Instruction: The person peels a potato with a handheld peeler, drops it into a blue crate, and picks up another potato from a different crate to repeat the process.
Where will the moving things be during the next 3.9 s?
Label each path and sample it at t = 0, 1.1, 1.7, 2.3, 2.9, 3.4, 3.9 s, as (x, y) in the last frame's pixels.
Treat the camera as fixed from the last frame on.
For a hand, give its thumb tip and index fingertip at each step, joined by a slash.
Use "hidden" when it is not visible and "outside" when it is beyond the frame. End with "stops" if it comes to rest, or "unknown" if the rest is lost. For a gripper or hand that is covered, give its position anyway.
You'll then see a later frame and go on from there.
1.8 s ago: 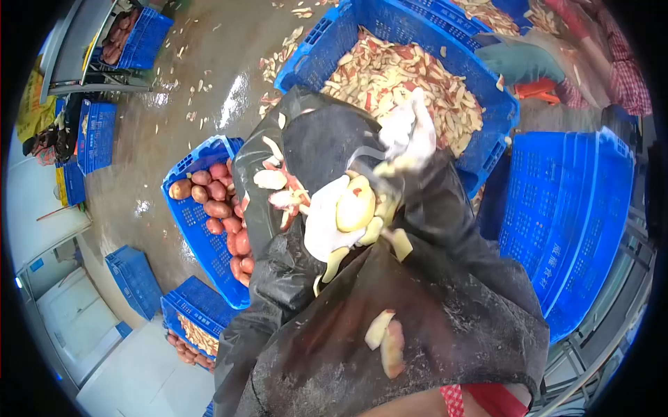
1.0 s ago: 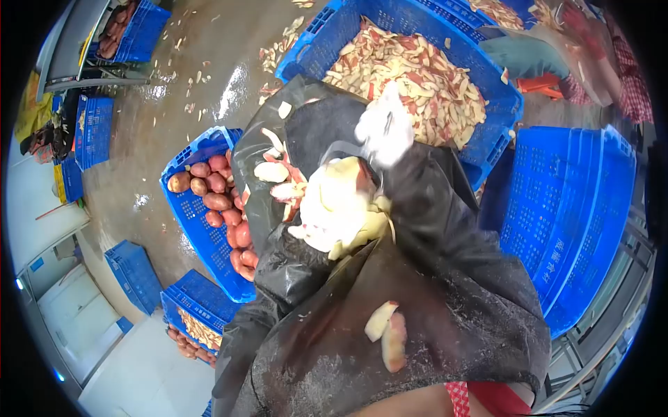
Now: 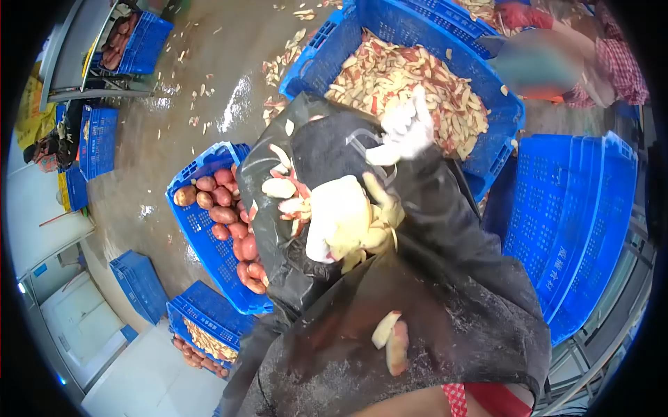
potato: (348, 206) (339, 211) (353, 196) (336, 195) hidden hidden hidden
metal peeler: (373, 149) (384, 142) (363, 172) (364, 147) (352, 144) (331, 139) (339, 170)
left hand: (367, 189)/(349, 183) (352, 236)/(344, 192) (361, 210)/(341, 173) (353, 219)/(330, 179) unknown
right hand: (418, 92)/(415, 120) (443, 87)/(432, 110) (394, 85)/(389, 110) (410, 81)/(402, 110) (450, 42)/(433, 77) outside/(340, 57) (325, 107)/(337, 124)

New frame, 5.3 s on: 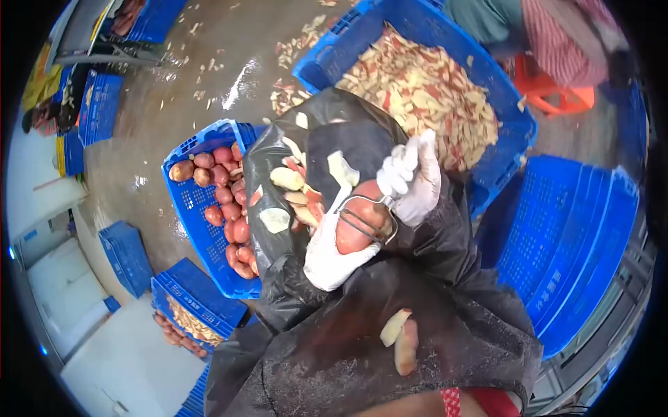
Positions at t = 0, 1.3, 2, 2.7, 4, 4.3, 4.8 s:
potato: (360, 217) (377, 214) (365, 212) (354, 208) (374, 195) (361, 187) (351, 189)
metal peeler: (368, 216) (397, 190) (378, 200) (376, 197) (392, 163) (396, 142) (402, 145)
left hand: (375, 255)/(345, 196) (380, 248)/(363, 207) (376, 239)/(353, 186) (377, 243)/(333, 181) (375, 238)/(361, 185) (349, 225)/(332, 182) (326, 205)/(333, 176)
right hand: (435, 134)/(419, 164) (436, 106)/(434, 127) (436, 112)/(437, 145) (416, 108)/(405, 136) (437, 90)/(432, 112) (446, 96)/(437, 123) (453, 104)/(443, 127)

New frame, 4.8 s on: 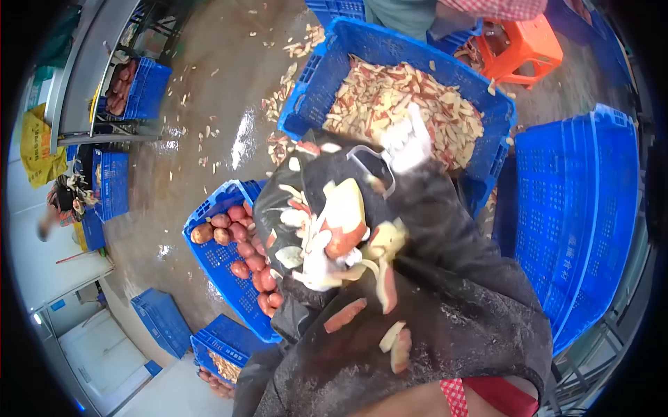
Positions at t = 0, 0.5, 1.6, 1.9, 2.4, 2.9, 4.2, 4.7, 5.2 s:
potato: (344, 217) (364, 230) (354, 222) (354, 223) (349, 220) (347, 213) (339, 198) (336, 203) (356, 223)
metal peeler: (374, 167) (386, 174) (379, 204) (378, 209) (369, 165) (366, 175) (359, 159) (360, 151) (374, 188)
left hand: (324, 234)/(328, 210) (379, 240)/(353, 212) (350, 242)/(341, 210) (331, 236)/(344, 223) (369, 245)/(335, 201) (340, 236)/(327, 197) (333, 219)/(327, 190) (329, 228)/(319, 197) (359, 230)/(345, 211)
right hand: (408, 117)/(405, 140) (412, 113)/(411, 135) (409, 122)/(405, 146) (408, 122)/(400, 145) (400, 111)/(397, 134) (411, 109)/(402, 136) (398, 105)/(395, 116) (398, 94)/(393, 119) (406, 112)/(402, 131)

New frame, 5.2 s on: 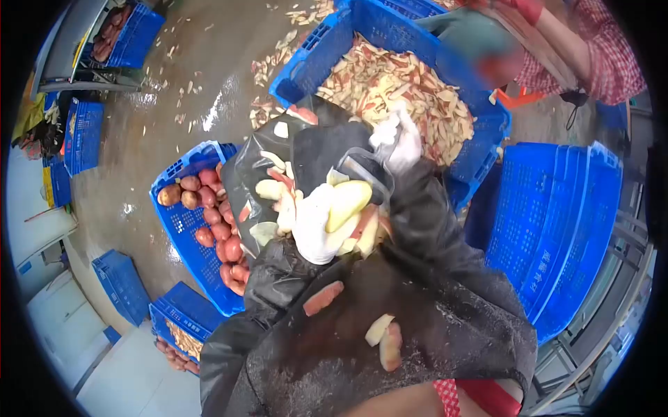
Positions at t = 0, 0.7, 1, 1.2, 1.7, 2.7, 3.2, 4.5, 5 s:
potato: (348, 205) (160, 188) hidden hidden hidden hidden hidden hidden hidden
metal peeler: (366, 171) (415, 150) hidden hidden hidden hidden hidden hidden hidden
blue crate of red potatoes: (209, 225) (209, 225) (209, 225) (209, 225) (206, 241) (202, 225) (180, 210) stops
blue crate of peels: (395, 96) (395, 96) (395, 96) (395, 96) (395, 96) (395, 96) (395, 96) (407, 94) (412, 90)
left hand: (348, 214)/(340, 192) (146, 179)/(159, 162) (34, 175)/(31, 156) (179, 267)/(166, 269) (263, 295)/(269, 303) (263, 285)/(276, 285) (304, 261)/(302, 262) (213, 203)/(218, 204) (344, 83)/(339, 72)
right hand: (413, 101)/(407, 119) (464, 77)/(454, 98) (419, 79)/(412, 100) (417, 114)/(421, 127) (212, 148)/(224, 131) (199, 161)/(201, 154) (216, 154)/(213, 148) (418, 171)/(422, 170) (436, 172)/(436, 173)

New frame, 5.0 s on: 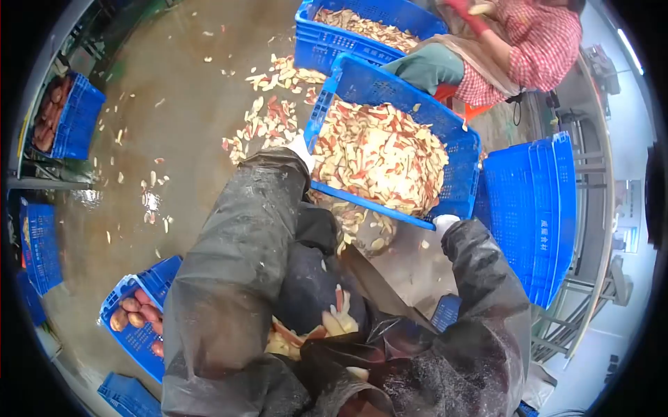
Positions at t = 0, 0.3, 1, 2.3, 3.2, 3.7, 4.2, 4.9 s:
blue crate of peels: (388, 146) (371, 147) (366, 144) stops
dark cloth: (318, 287) (318, 287) (318, 287) (354, 236) hidden (649, 233) (305, 286) (328, 263)
left hand: (318, 154)/(308, 142) (288, 133)/(286, 130) (200, 230)/(202, 226) (410, 392)/(365, 358) unknown
right hand: (437, 226)/(437, 228) (415, 239)/(416, 236) (400, 224)/(390, 221) (445, 184)/(422, 170) unknown

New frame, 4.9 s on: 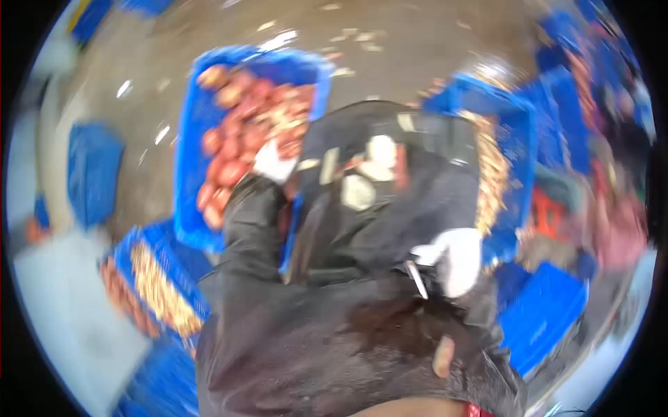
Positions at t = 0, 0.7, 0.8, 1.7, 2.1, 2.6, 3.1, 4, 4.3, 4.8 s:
potato: hidden (492, 229) (472, 234) (488, 220) (472, 213) (473, 213) (475, 206) (469, 215) (465, 219) (476, 230)
metal peeler: (417, 276) (523, 234) (506, 236) (501, 207) (485, 222) (500, 192) (497, 189) (490, 196) (485, 210) (487, 205)
left hand: (292, 150)/(289, 143) (481, 245)/(498, 214) (466, 247)/(479, 217) (482, 230)/(487, 200) (470, 240)/(470, 208) (470, 235)/(471, 205) (455, 237)/(474, 209) (458, 233)/(475, 207) (462, 241)/(466, 213) (469, 249)/(482, 220)
right hand: (443, 248)/(442, 246) (566, 236)/(557, 242) (540, 225)/(526, 230) (525, 208)/(518, 212) (520, 196)/(514, 205) (532, 181)/(524, 188) (526, 189)/(519, 198) (524, 191)/(516, 197) (526, 202)/(517, 210) (520, 192)/(513, 199)

